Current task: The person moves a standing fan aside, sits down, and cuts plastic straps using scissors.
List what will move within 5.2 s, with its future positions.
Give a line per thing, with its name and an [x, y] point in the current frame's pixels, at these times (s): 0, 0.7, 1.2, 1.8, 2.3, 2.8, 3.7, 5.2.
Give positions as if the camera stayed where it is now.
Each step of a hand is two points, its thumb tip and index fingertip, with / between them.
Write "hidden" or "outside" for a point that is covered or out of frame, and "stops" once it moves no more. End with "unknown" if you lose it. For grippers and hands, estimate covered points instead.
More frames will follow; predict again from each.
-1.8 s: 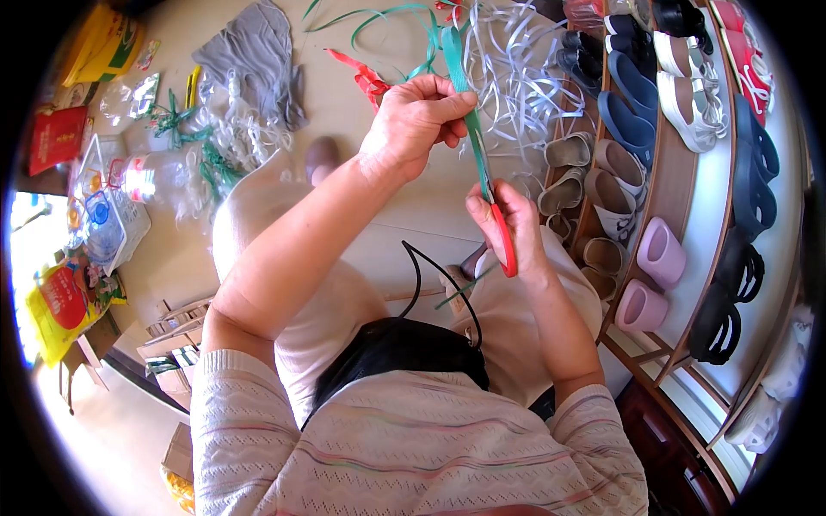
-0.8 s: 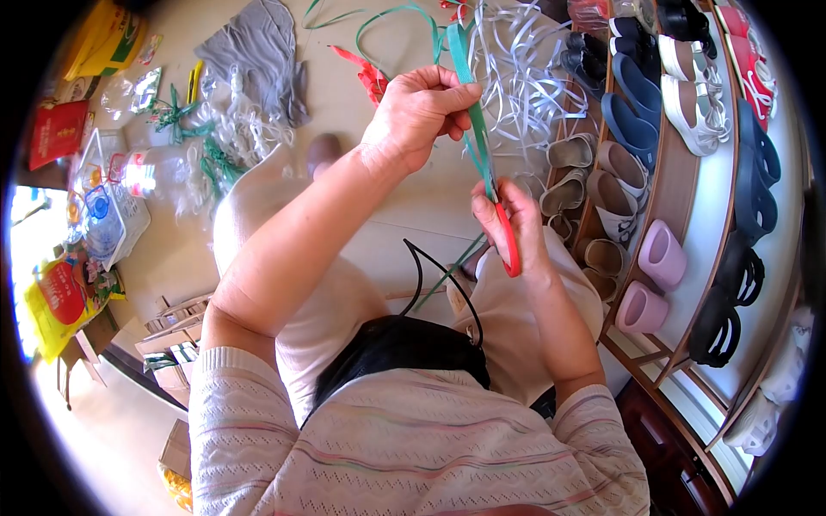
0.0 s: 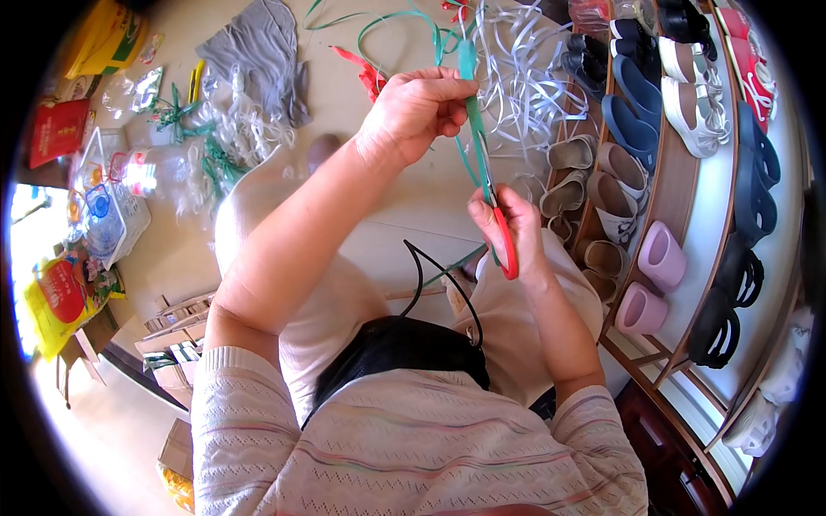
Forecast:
long green plastic strap: [472, 106] [483, 123] [477, 110] [481, 113] [478, 111] [480, 118] [482, 121] [479, 109]
left hand: [473, 85]/[466, 88] [485, 108]/[474, 111] [476, 88]/[466, 94] [482, 96]/[474, 101] [480, 88]/[466, 94] [484, 103]/[473, 107] [485, 102]/[470, 107] [480, 89]/[472, 96]

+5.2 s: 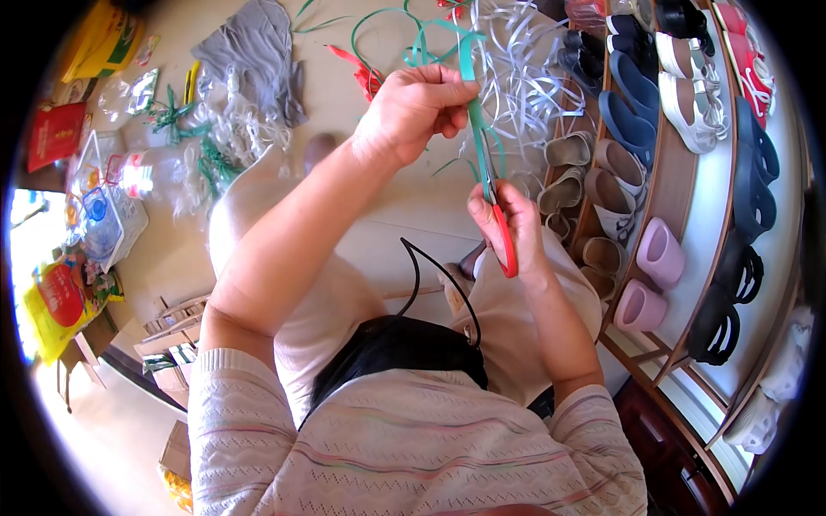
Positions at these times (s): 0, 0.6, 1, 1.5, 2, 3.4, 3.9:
left hand: [474, 85]/[466, 92] [484, 103]/[468, 105] [481, 97]/[471, 103] [473, 83]/[459, 89] [480, 98]/[465, 101] [472, 86]/[461, 95] [483, 99]/[468, 105]

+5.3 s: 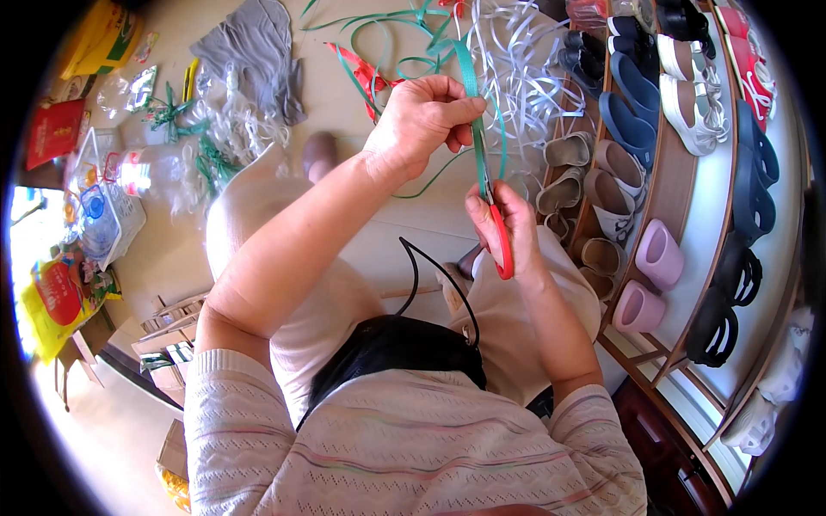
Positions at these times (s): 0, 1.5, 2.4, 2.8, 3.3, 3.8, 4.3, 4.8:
red-handled scissors: [494, 212] [498, 210] [492, 211] [494, 211] [498, 211] [513, 214] [539, 214] [548, 212]
long green plastic strap: [476, 116] [477, 115] [469, 106] [473, 111] [477, 102] [492, 98] [537, 107] [548, 110]
left hand: [484, 101]/[473, 107] [481, 100]/[472, 106] [471, 85]/[462, 94] [476, 92]/[465, 97] [477, 82]/[469, 88] [497, 78]/[488, 75] [544, 88]/[532, 88] [555, 88]/[544, 91]
right hand: [466, 200]/[474, 205] [467, 199]/[477, 203] [463, 201]/[475, 205] [465, 200]/[477, 200] [469, 201]/[478, 201] [482, 202]/[492, 178] [514, 193]/[523, 174] [524, 190]/[534, 186]

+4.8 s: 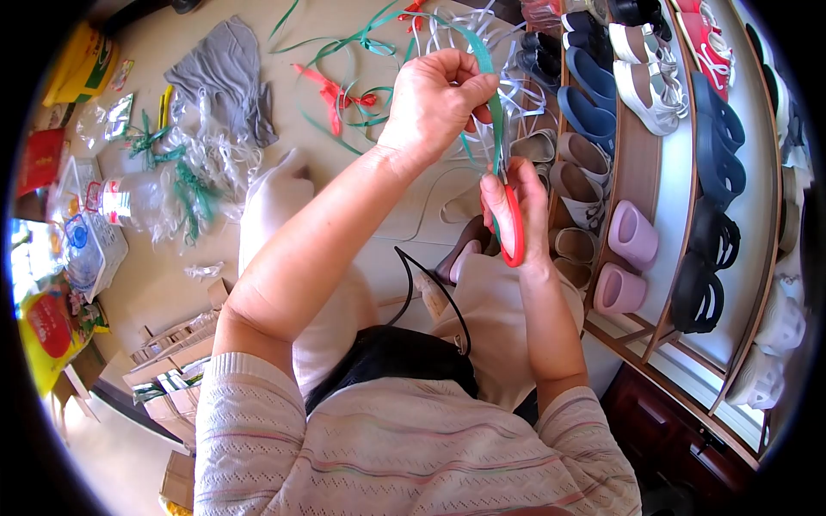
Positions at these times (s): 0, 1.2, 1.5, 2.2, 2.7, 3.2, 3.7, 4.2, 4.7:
left hand: [498, 80]/[489, 84] [485, 77]/[476, 81] [482, 80]/[477, 83] [485, 81]/[475, 84] [479, 77]/[471, 78] [484, 80]/[474, 85] stops
right hand: [481, 178]/[492, 176] [469, 190]/[479, 189] [470, 187]/[478, 187] [469, 190]/[478, 193] stops

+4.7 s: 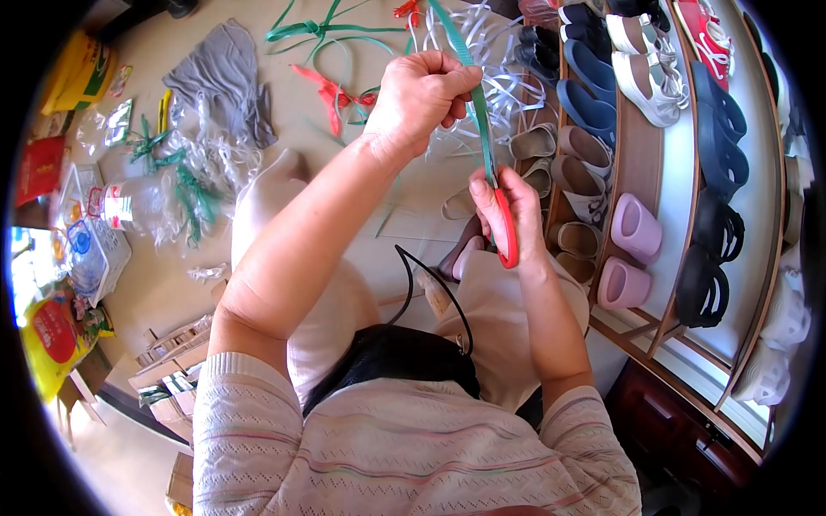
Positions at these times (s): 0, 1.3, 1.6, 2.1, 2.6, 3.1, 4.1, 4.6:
left hand: [481, 71]/[468, 82] [486, 80]/[474, 89] [489, 86]/[475, 95] [489, 88]/[476, 96] [478, 71]/[467, 78] [481, 81]/[467, 87] [481, 84]/[471, 91] [481, 78]/[471, 85]

